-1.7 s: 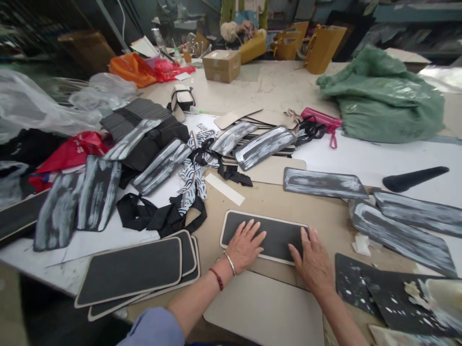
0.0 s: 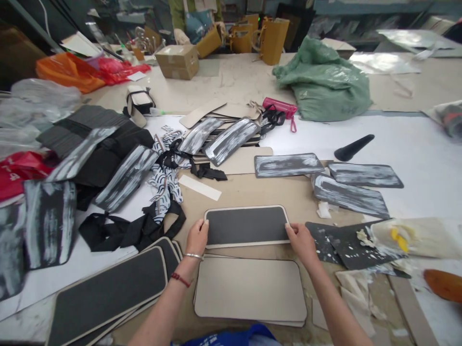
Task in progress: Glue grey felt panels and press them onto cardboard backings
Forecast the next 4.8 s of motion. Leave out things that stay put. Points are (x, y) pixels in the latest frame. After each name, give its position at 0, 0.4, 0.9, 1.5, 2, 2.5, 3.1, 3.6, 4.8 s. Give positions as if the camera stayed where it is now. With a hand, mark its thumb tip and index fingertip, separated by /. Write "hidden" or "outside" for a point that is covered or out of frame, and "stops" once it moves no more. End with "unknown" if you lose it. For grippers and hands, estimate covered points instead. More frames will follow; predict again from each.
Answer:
grey felt panel on cardboard backing: (247, 226) (245, 230) (245, 232) (244, 231) (245, 231) (244, 230) (229, 238) (120, 288) (126, 283)
beige cardboard backing: (250, 288) (250, 288) (250, 288) (250, 288) (250, 288) (250, 288) (250, 288) (250, 288) (245, 271)
left hand: (210, 221)/(208, 229) (212, 228)/(210, 229) (212, 230)/(210, 230) (212, 238)/(213, 238) (211, 237)/(210, 239) (208, 230)/(208, 236) (178, 240)/(181, 240) (27, 333)/(36, 329) (209, 273)/(203, 268)
right hand: (289, 225)/(288, 230) (284, 227)/(284, 231) (285, 228)/(286, 231) (285, 228)/(287, 232) (284, 228)/(287, 232) (285, 229)/(286, 233) (267, 235)/(273, 241) (170, 263)/(175, 267) (302, 265)/(304, 271)

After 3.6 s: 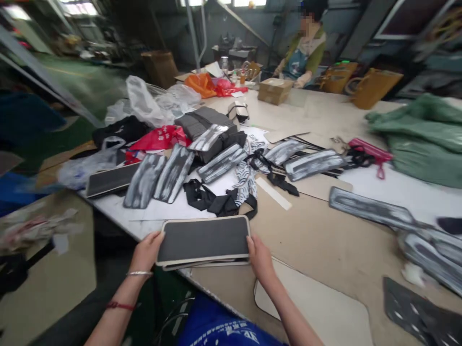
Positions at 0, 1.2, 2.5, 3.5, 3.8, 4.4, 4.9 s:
grey felt panel: (433, 264) (433, 264) (437, 292) (299, 262) stops
beige cardboard backing: (318, 309) (309, 281) (339, 268) stops
left hand: (165, 235)/(162, 236) (285, 263)/(269, 258) (344, 280)/(339, 286) (275, 257)/(273, 268) stops
right hand: (249, 238)/(248, 245) (375, 310)/(377, 318) unknown

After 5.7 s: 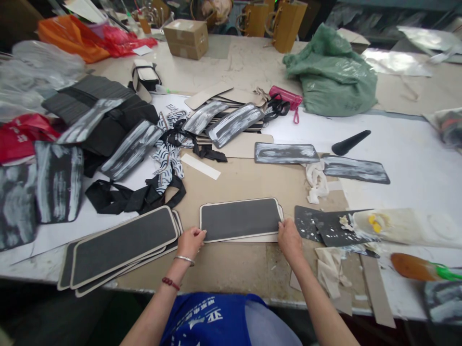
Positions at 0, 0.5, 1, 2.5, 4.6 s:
beige cardboard backing: (240, 221) (240, 221) (240, 221) (241, 220) (247, 201)
left hand: (205, 230)/(203, 239) (204, 231)/(203, 239) (204, 232)/(203, 239) (199, 225)/(197, 226) (228, 218)/(227, 202)
right hand: (281, 224)/(281, 228) (281, 224)/(281, 227) (281, 225)/(281, 228) (281, 224)/(281, 227) (273, 205)/(276, 197)

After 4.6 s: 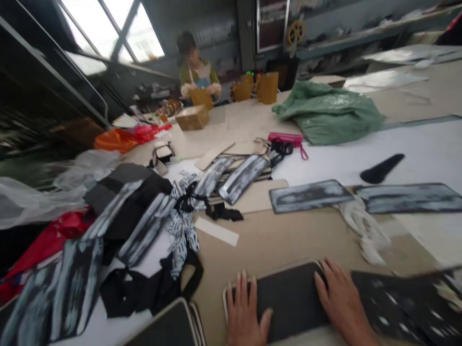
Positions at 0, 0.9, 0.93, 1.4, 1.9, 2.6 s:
grey felt panel: (283, 302) outside outside outside outside outside
beige cardboard backing: (283, 302) outside outside outside outside outside
left hand: (262, 312)/(254, 281) (216, 326)/(214, 304) (215, 328)/(215, 306) outside outside outside
right hand: (318, 280)/(318, 265) outside/(348, 320) outside/(350, 323) outside/(352, 343) outside/(263, 324) outside

